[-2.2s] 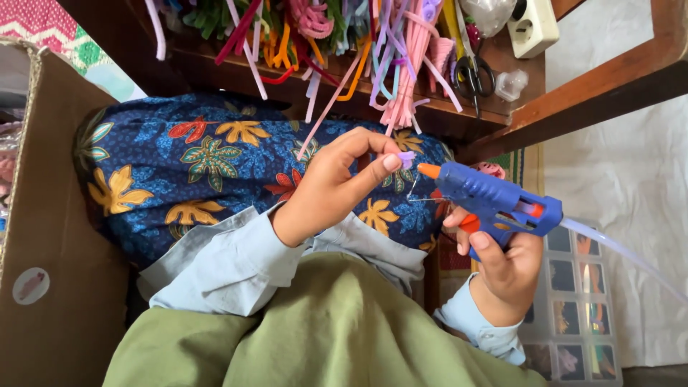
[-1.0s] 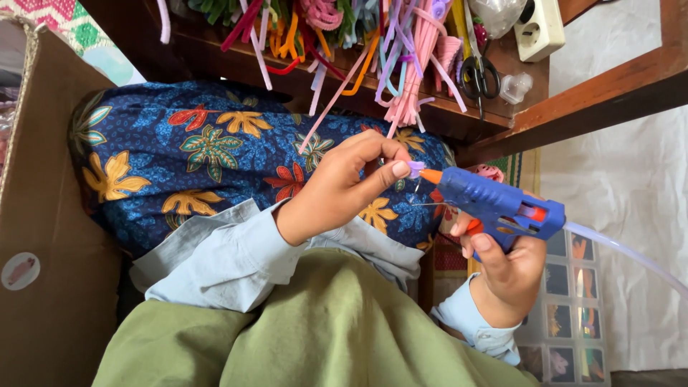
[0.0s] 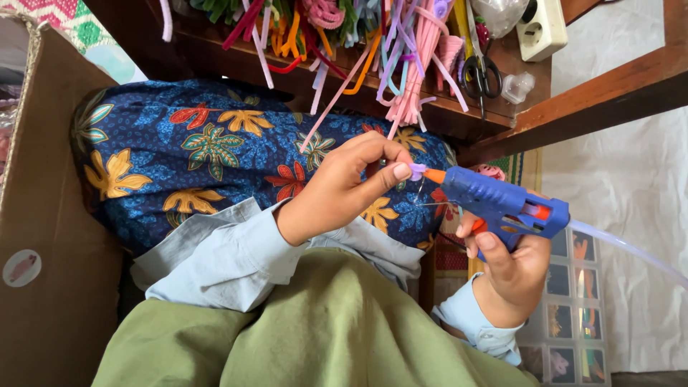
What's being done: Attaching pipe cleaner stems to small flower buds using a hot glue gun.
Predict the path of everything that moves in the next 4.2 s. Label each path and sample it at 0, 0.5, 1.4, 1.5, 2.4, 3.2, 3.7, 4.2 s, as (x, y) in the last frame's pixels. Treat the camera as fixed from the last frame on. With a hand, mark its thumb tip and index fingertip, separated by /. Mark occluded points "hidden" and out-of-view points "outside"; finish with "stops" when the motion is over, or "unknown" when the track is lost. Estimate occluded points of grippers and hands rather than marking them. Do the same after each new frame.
right hand: (485, 238)/(509, 193) (485, 238)/(512, 189) (485, 242)/(519, 193) (483, 240)/(513, 193) (487, 241)/(518, 191) (487, 241)/(521, 193) stops

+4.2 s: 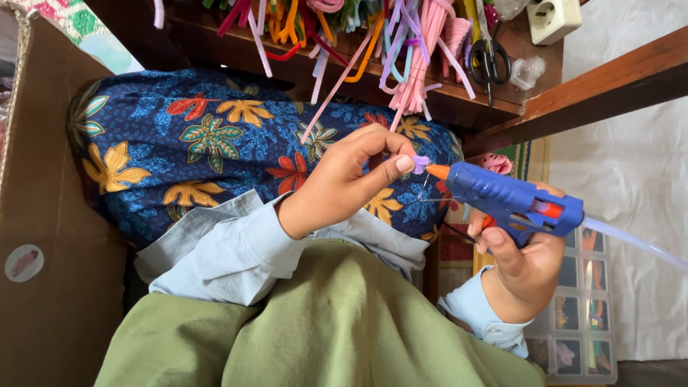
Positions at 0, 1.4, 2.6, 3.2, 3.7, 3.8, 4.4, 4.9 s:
blue hot glue gun: (513, 198) (523, 196) (564, 61) (541, 54) (541, 45) stops
small purple pipe cleaner bud: (420, 163) (420, 162) (404, 159) (402, 159) (413, 160) (416, 165) (412, 171) (415, 171)
left hand: (405, 165)/(411, 160) (404, 165)/(411, 158) (397, 157)/(400, 156) (394, 158)/(398, 157) (405, 160)/(409, 158) (406, 165)/(409, 163) (404, 167)/(405, 167) (407, 164)/(408, 170)
right hand: (492, 234)/(529, 189) (501, 229)/(521, 183) (534, 69)/(578, 71) (514, 73)/(540, 71) (471, 155)/(462, 148) (457, 163)/(446, 156) (433, 169)/(421, 168) (415, 172)/(425, 170)

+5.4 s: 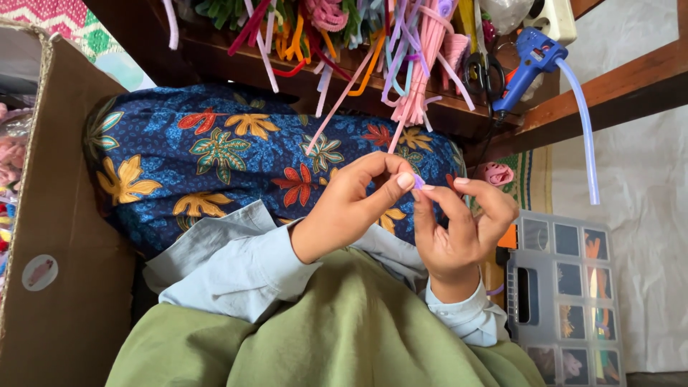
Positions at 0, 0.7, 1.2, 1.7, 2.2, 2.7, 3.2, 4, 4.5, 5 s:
small purple pipe cleaner bud: (417, 182) (420, 182) (423, 185) (425, 186) (424, 183) (425, 183) (419, 178) (425, 182) (421, 179) (469, 92)
left hand: (409, 178)/(412, 185) (412, 181)/(416, 184) (416, 182)/(419, 183) (416, 182)/(421, 182) (416, 180)/(421, 182) (418, 180)/(422, 181) (411, 176)/(416, 175) (411, 178)/(417, 171) (416, 183)/(412, 181) (401, 167)/(403, 160)
right hand: (419, 184)/(428, 187) (423, 185)/(429, 187) (429, 189)/(435, 191) (430, 188)/(439, 190) (429, 186)/(437, 187) (430, 186)/(436, 186) (448, 189)/(455, 180) (430, 183)/(428, 185) (423, 182)/(425, 177) (478, 90)/(471, 95)

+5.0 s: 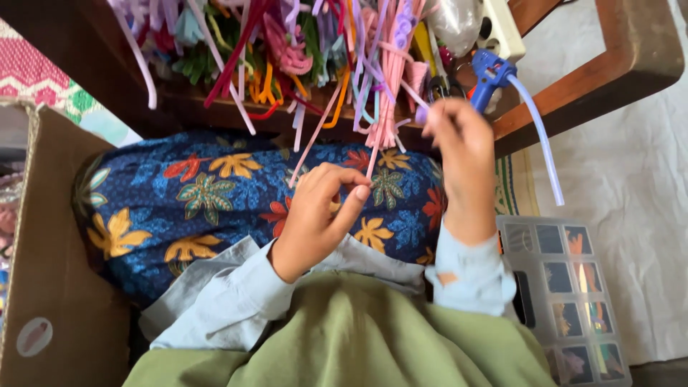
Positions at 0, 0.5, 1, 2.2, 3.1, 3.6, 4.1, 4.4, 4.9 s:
small purple pipe cleaner bud: (423, 113) (406, 34) (406, 34) hidden hidden hidden hidden hidden hidden
purple pipe cleaner piece: hidden hidden hidden (396, 186) (387, 197) (386, 189) (391, 199) (395, 203) (390, 190)
left hand: (367, 189)/(369, 182) (352, 188)/(356, 182) (352, 186)/(356, 181) (363, 169)/(369, 165) (368, 178)/(371, 169) (382, 189)/(381, 184) (377, 187)/(373, 182) (378, 188)/(374, 188) (381, 183)/(382, 181)
right hand: (431, 109)/(426, 114) (414, 34)/(419, 38) (422, 28)/(426, 31) (413, 205)/(413, 187) (395, 219)/(394, 200) (389, 201)/(388, 200) (407, 208)/(403, 208) (412, 208)/(407, 208) (399, 203)/(397, 201)

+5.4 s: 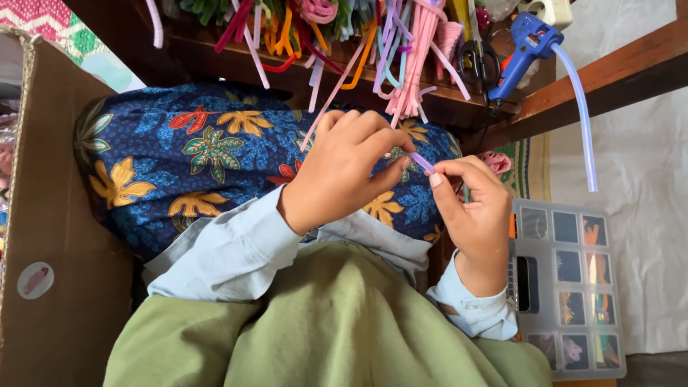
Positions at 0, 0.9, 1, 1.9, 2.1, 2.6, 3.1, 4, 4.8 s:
left hand: (406, 156)/(410, 145) (412, 154)/(417, 151) (413, 156)/(415, 149) (410, 160)/(409, 158) (408, 158)/(410, 155) (403, 163)/(399, 158) (408, 163)/(410, 161) (413, 168)/(410, 163) (413, 169)/(415, 158)
right hand: (434, 172)/(431, 173) (412, 170)/(408, 171) (425, 170)/(420, 170) (427, 170)/(423, 165) (411, 171)/(408, 172) (420, 175)/(418, 174) (412, 169)/(416, 173) (430, 172)/(430, 170) (424, 174)/(427, 176)

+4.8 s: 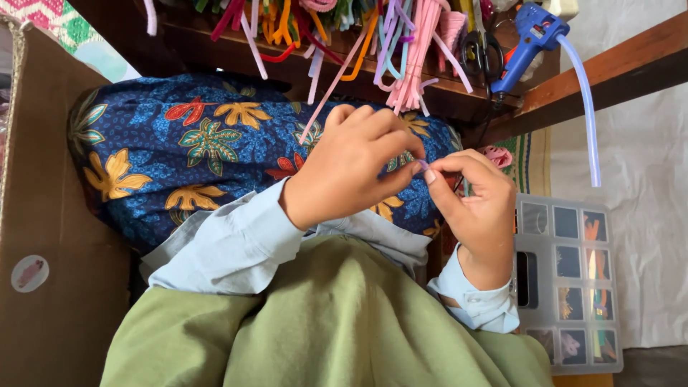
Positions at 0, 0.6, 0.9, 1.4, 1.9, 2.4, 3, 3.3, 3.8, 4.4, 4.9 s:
left hand: (416, 165)/(418, 153) (417, 157)/(419, 152) (421, 159)/(421, 156) (417, 162)/(410, 156) (413, 171)/(409, 169) (419, 162)/(419, 158) (417, 166)/(415, 163) (423, 167)/(422, 163) (417, 179)/(413, 182) (411, 169)/(408, 171) (410, 172)/(407, 169)
right hand: (426, 170)/(429, 172) (427, 165)/(427, 165) (430, 163)/(431, 165) (424, 172)/(428, 172) (429, 164)/(430, 162) (428, 163)/(428, 161) (429, 162)/(429, 162) (437, 164)/(434, 164) (450, 168)/(436, 169) (463, 140)/(454, 147) (423, 164)/(422, 158)

